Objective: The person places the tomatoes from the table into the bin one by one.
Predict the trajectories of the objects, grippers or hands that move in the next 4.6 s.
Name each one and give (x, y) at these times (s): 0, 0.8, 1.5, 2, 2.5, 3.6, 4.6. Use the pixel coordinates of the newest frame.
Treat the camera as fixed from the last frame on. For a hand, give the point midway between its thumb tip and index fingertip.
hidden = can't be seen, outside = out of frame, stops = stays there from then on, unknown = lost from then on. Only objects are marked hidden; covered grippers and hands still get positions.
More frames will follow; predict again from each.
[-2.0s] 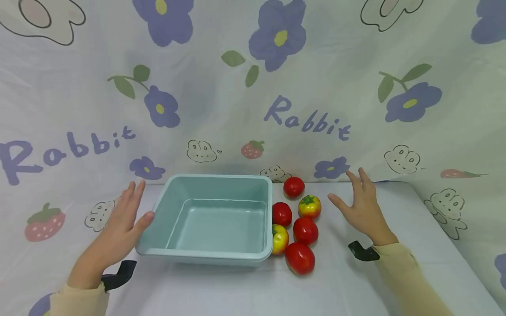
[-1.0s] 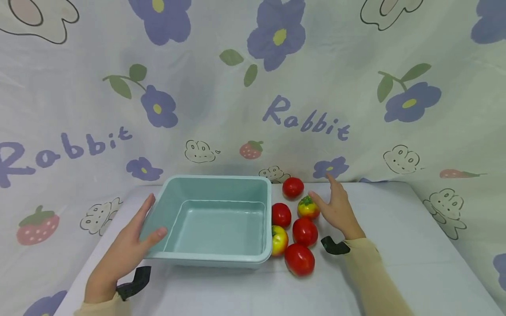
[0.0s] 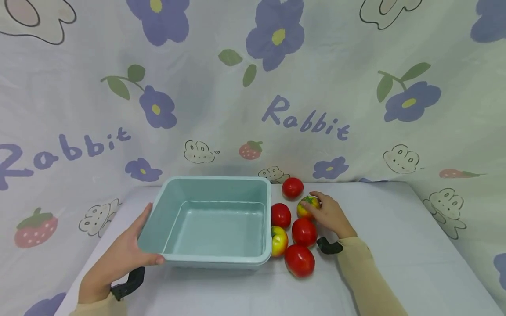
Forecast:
red and yellow tomato: (308, 207) (310, 203) (310, 193) (302, 190) (292, 192) (259, 217) (252, 227)
right hand: (299, 200) (300, 197) (302, 187) (295, 186) (286, 192) (254, 222) (242, 229)

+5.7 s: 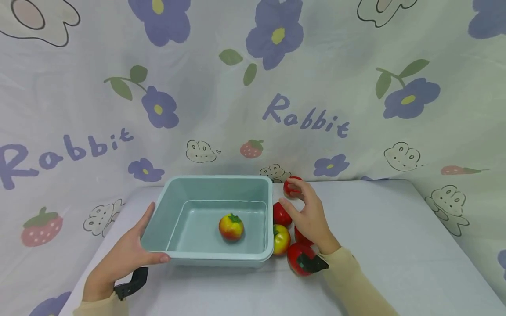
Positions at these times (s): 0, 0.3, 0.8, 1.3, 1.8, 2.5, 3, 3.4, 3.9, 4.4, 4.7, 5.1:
red and yellow tomato: (281, 214) (281, 214) (281, 214) (281, 214) (282, 212) (283, 207) (284, 200) (286, 196) (289, 188) (283, 189) (278, 192) (269, 200)
right hand: (276, 192) (274, 190) (272, 193) (270, 203) (269, 209) (270, 203) (273, 197) (276, 192) (280, 186) (273, 188) (268, 192) (258, 202)

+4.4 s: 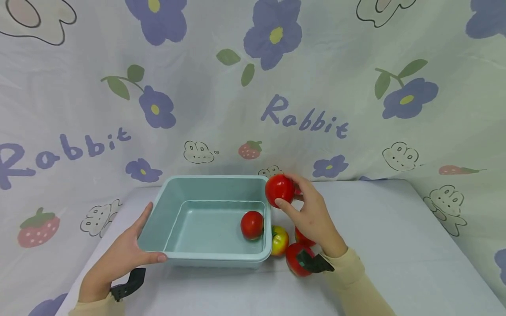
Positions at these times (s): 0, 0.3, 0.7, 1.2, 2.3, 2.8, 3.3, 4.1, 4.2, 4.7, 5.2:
red and yellow tomato: (280, 190) (275, 194) (265, 202) (256, 212) (250, 227) (194, 227) stops
right hand: (271, 189) (266, 192) (256, 202) (245, 214) (238, 225) (249, 213) (267, 200) (296, 215) (298, 218) (298, 222) (297, 223)

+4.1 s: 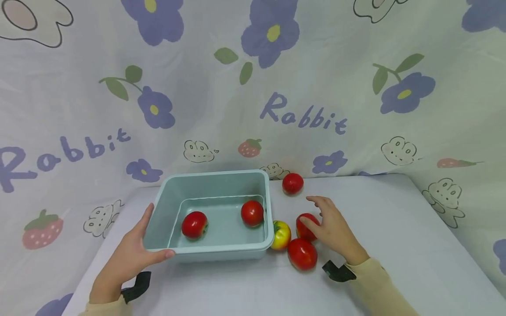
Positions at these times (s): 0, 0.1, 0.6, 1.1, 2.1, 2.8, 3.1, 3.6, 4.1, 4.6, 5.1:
red and yellow tomato: (307, 226) (307, 226) (307, 226) (307, 227) (307, 221) (306, 217) (304, 216) (299, 212) (294, 206) (283, 204) (269, 207)
right hand: (296, 211) (298, 214) (299, 218) (298, 220) (299, 215) (298, 209) (296, 210) (293, 208) (287, 202) (277, 201) (262, 205)

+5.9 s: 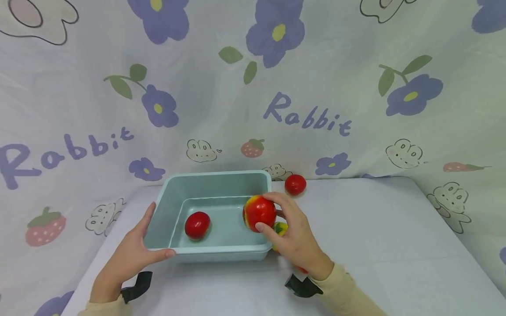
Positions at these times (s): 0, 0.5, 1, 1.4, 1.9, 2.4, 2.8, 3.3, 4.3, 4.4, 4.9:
red and yellow tomato: (259, 213) (254, 219) (201, 239) stops
right hand: (251, 212) (244, 218) (245, 218) (259, 207) (271, 201) (270, 205) (269, 211) (269, 220) (267, 225) (268, 223) (269, 218)

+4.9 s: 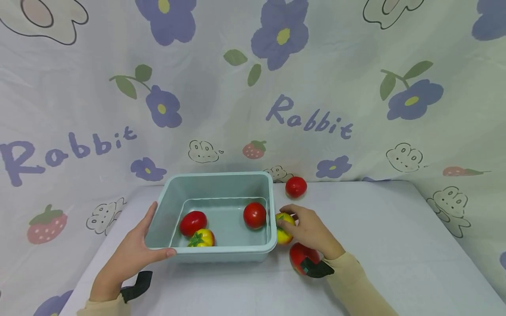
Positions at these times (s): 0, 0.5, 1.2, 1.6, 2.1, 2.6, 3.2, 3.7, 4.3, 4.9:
yellow and red tomato: (285, 228) (287, 219) (290, 209) (290, 205) (280, 205) (273, 206) (259, 216) (255, 220) (230, 236) (230, 236)
right hand: (270, 219) (274, 211) (281, 200) (283, 196) (273, 198) (266, 202) (250, 217) (246, 222) (248, 221) (270, 206)

